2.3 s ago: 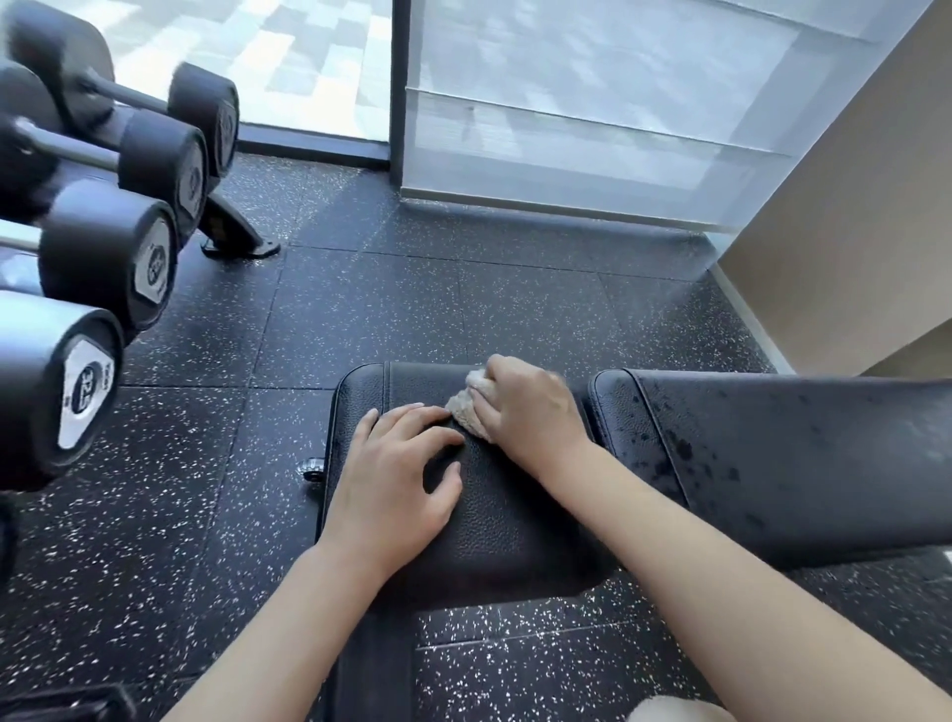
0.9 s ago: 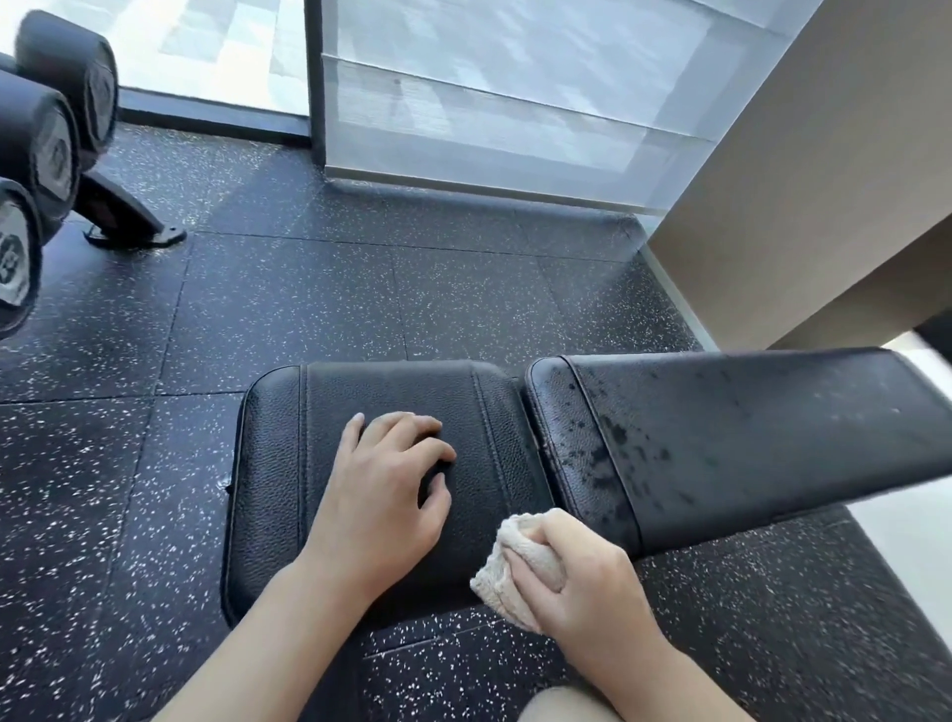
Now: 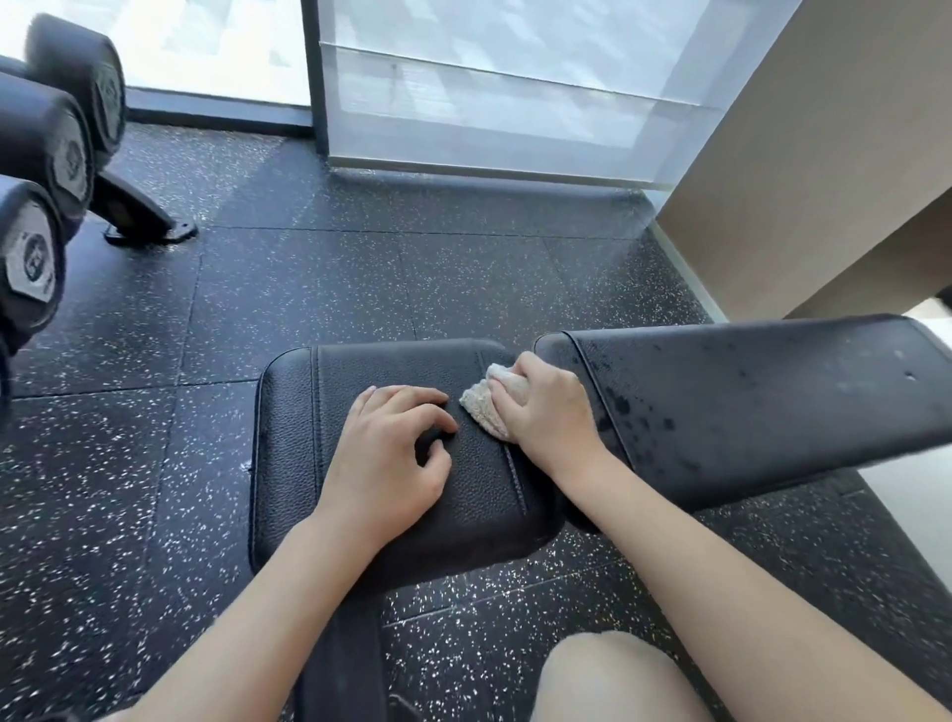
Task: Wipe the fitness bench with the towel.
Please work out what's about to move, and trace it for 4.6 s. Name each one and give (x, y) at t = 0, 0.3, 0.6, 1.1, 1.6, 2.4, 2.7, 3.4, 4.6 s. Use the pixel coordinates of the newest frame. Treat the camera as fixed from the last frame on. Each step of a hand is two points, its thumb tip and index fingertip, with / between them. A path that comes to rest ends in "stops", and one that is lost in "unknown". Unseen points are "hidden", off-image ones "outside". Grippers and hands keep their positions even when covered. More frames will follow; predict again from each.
small white towel: (491, 400) (496, 497) (323, 582) (488, 509) (437, 448) (256, 369) (220, 515) (375, 346) (396, 531)
left hand: (439, 447)/(454, 440) (416, 453)/(437, 437) (359, 431)/(378, 420) (356, 434)/(374, 422) (324, 426)/(334, 406) (206, 437)/(217, 418) (201, 433)/(215, 412) (303, 442)/(312, 415) (298, 411)/(314, 402)
right hand: (493, 383)/(517, 393) (493, 476)/(522, 486) (324, 571)/(340, 555) (485, 492)/(503, 499) (440, 421)/(459, 433) (265, 335)/(286, 351) (226, 521)/(238, 508) (380, 324)/(401, 332) (397, 511)/(436, 519)

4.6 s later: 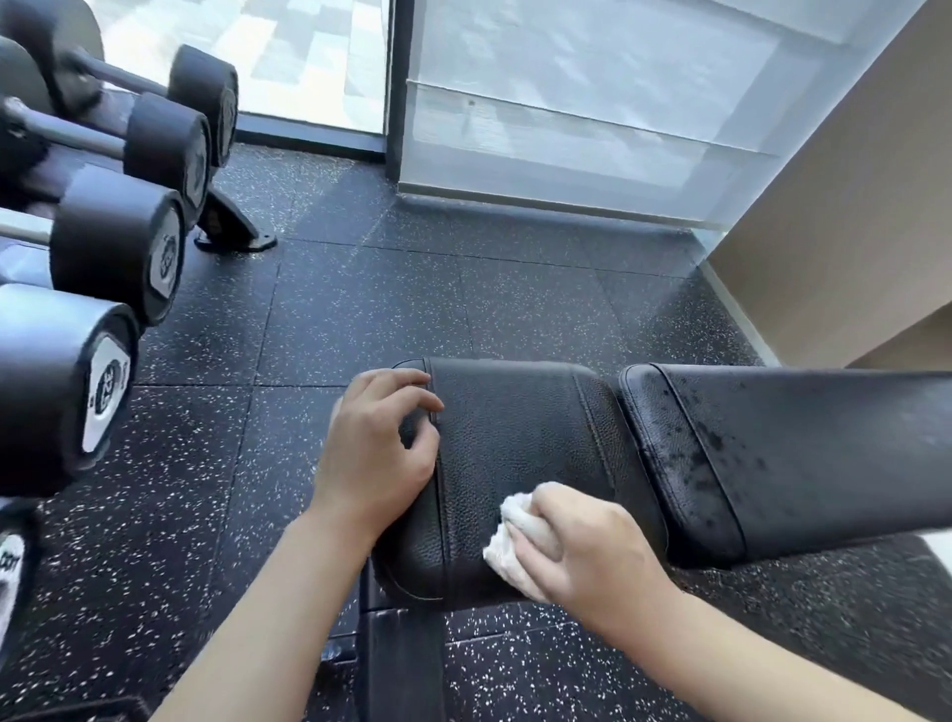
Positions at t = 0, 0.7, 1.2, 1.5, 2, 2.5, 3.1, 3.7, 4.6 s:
small white towel: (518, 545) (482, 422) (595, 469) (569, 367) (668, 457) (635, 378) (733, 477) (716, 438) (739, 420)
left hand: (424, 420)/(437, 413) (441, 381)/(460, 370) (532, 439)/(549, 437) (585, 480)/(594, 474) (644, 484)/(641, 472) (643, 487)/(640, 475) (678, 479)/(669, 450) (697, 448)/(681, 415) (717, 445)/(702, 420)
right hand: (518, 526)/(559, 537) (478, 402)/(507, 411) (591, 446)/(626, 459) (581, 346)/(591, 353) (669, 442)/(695, 442) (652, 355)/(663, 364) (733, 456)/(767, 469) (721, 418)/(744, 428) (749, 402)/(765, 413)

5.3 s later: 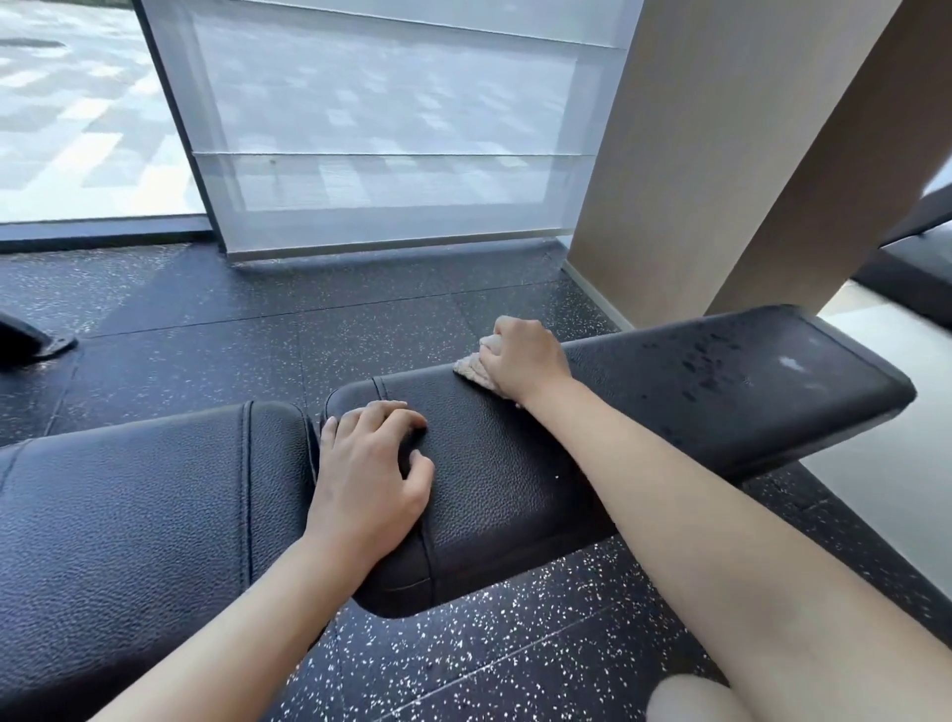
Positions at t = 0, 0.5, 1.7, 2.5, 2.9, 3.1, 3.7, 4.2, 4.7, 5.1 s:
small white towel: (478, 366) (500, 510) (507, 392) (585, 447) (511, 349) (506, 351) (598, 456) (532, 359) (635, 448) (597, 337)
left hand: (419, 456)/(423, 432) (408, 468)/(421, 435) (363, 484)/(375, 456) (486, 469)/(496, 445) (487, 468)/(500, 442) (483, 468)/(493, 434) (487, 471)/(497, 430) (509, 407)/(515, 389) (554, 382)/(566, 376) (558, 382)/(570, 379)
right hand: (487, 347)/(501, 353) (495, 491)/(532, 493) (503, 373)/(521, 378) (585, 428)/(612, 438) (524, 331)/(531, 338) (522, 334)/(530, 335) (593, 432)/(624, 437) (540, 341)/(556, 347) (634, 427)/(666, 440) (605, 318)/(621, 327)

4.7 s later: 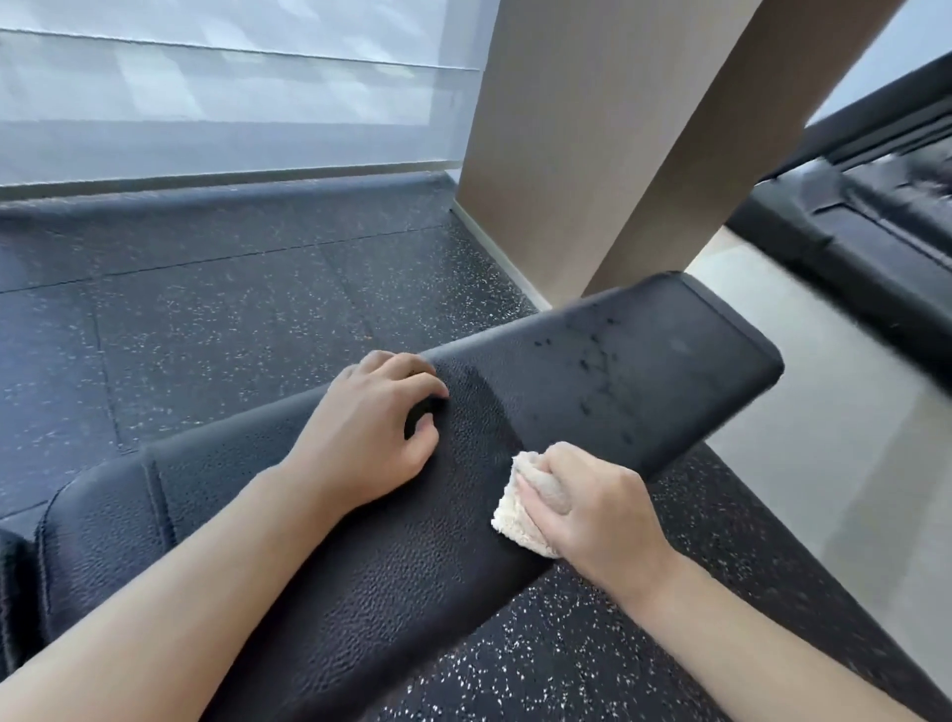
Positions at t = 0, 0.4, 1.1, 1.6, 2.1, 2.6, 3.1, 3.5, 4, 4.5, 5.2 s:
small white towel: (527, 503) (482, 335) (502, 413) (484, 492) (600, 485) (539, 311) (580, 491) (512, 314) (579, 469) (642, 433) (587, 301)
left hand: (425, 419)/(441, 403) (429, 419)/(447, 406) (418, 426)/(445, 408) (395, 410)/(408, 397) (524, 404)/(541, 397) (530, 378)/(533, 365) (500, 382)/(522, 372) (503, 379)/(519, 370) (534, 399)/(540, 383) (575, 390)/(589, 385) (565, 385)/(577, 379)
right hand: (525, 472)/(562, 491) (491, 311)/(510, 321) (497, 389)/(529, 390) (474, 483)/(498, 481) (585, 471)/(634, 468) (555, 286)/(566, 294) (572, 471)/(622, 476) (529, 289)/(537, 296) (572, 446)/(614, 453) (637, 410)/(678, 422) (608, 285)/(615, 293)

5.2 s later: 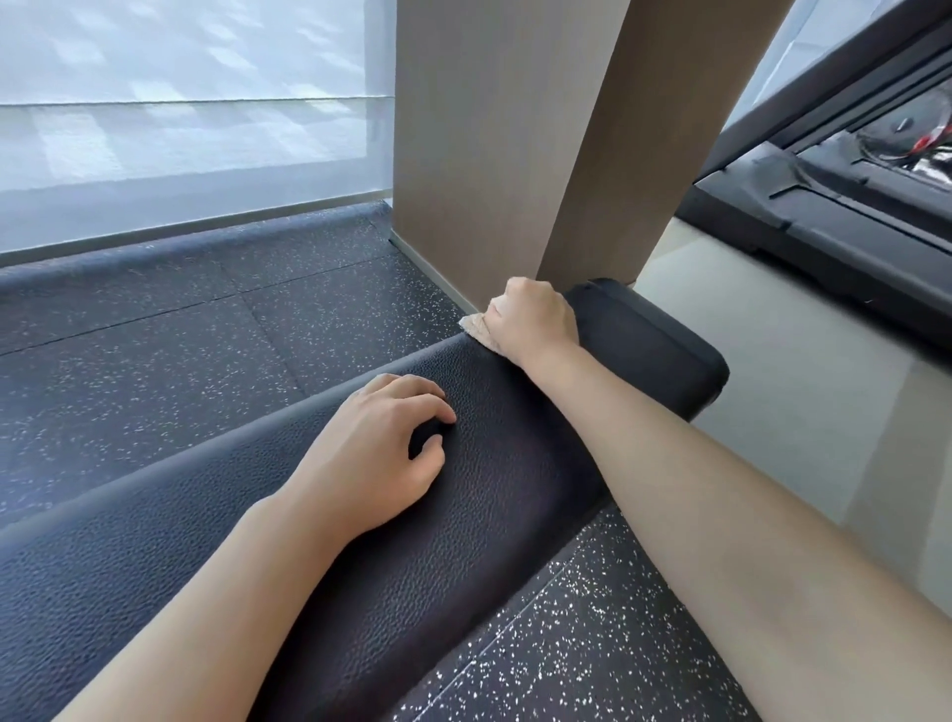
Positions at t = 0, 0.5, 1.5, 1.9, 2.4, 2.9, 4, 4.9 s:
small white towel: (482, 327) (512, 504) (503, 382) (187, 487) (151, 562) (466, 456) (489, 322) (559, 357)
left hand: (432, 441)/(453, 428) (425, 446)/(446, 432) (388, 470)/(414, 447) (15, 704)/(81, 632) outside (339, 525)/(356, 492) (518, 427)/(502, 394) (549, 383)/(551, 358)
right hand: (502, 306)/(511, 315) (505, 473)/(554, 483) (511, 364)/(529, 367) (195, 458)/(230, 453) (156, 536)/(187, 542) (472, 434)/(502, 448) (490, 300)/(504, 302) (553, 337)/(577, 343)

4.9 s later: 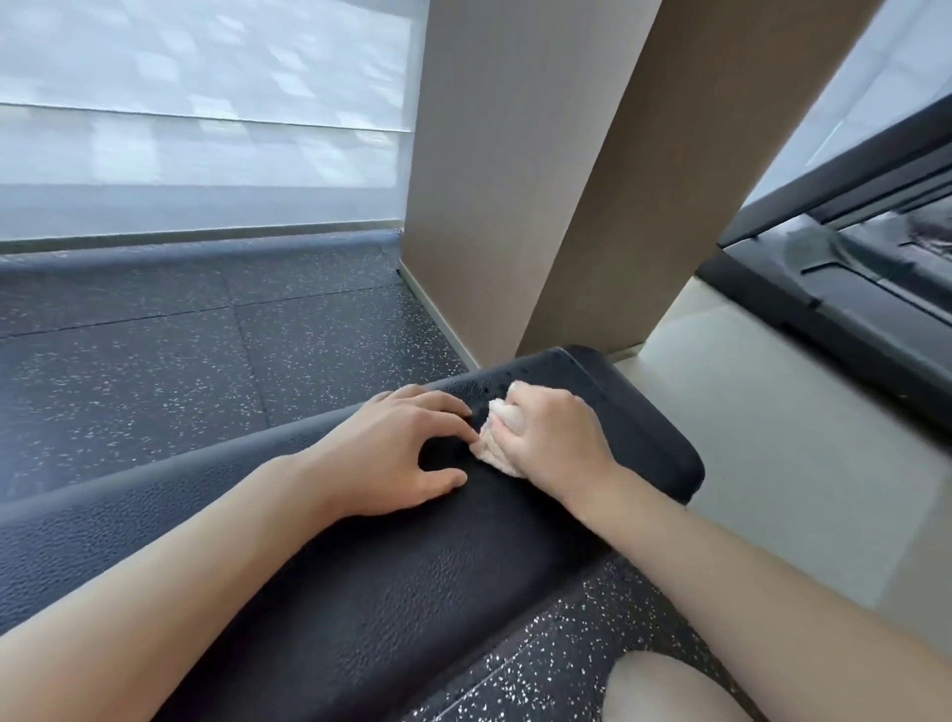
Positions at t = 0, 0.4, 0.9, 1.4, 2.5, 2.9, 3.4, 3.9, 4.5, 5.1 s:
small white towel: (498, 438) (473, 388) (523, 490) (480, 384) (630, 458) (491, 558) (435, 406) (552, 428) (583, 496) (552, 379)
left hand: (467, 473)/(484, 439) (451, 482)/(471, 446) (443, 476)/(461, 456) (417, 448)/(434, 439) (474, 476)/(489, 449) (470, 475)/(489, 450) (362, 457)/(384, 441) (422, 453)/(445, 442) (502, 437)/(520, 427) (523, 449)/(535, 428)
right hand: (494, 413)/(521, 424) (477, 366)/(497, 377) (516, 461)/(559, 473) (484, 370)/(506, 382) (639, 438)/(662, 458) (474, 530)/(522, 538) (436, 382)/(457, 391) (558, 407)/(582, 418) (580, 474)/(614, 481) (562, 361)/(579, 373)

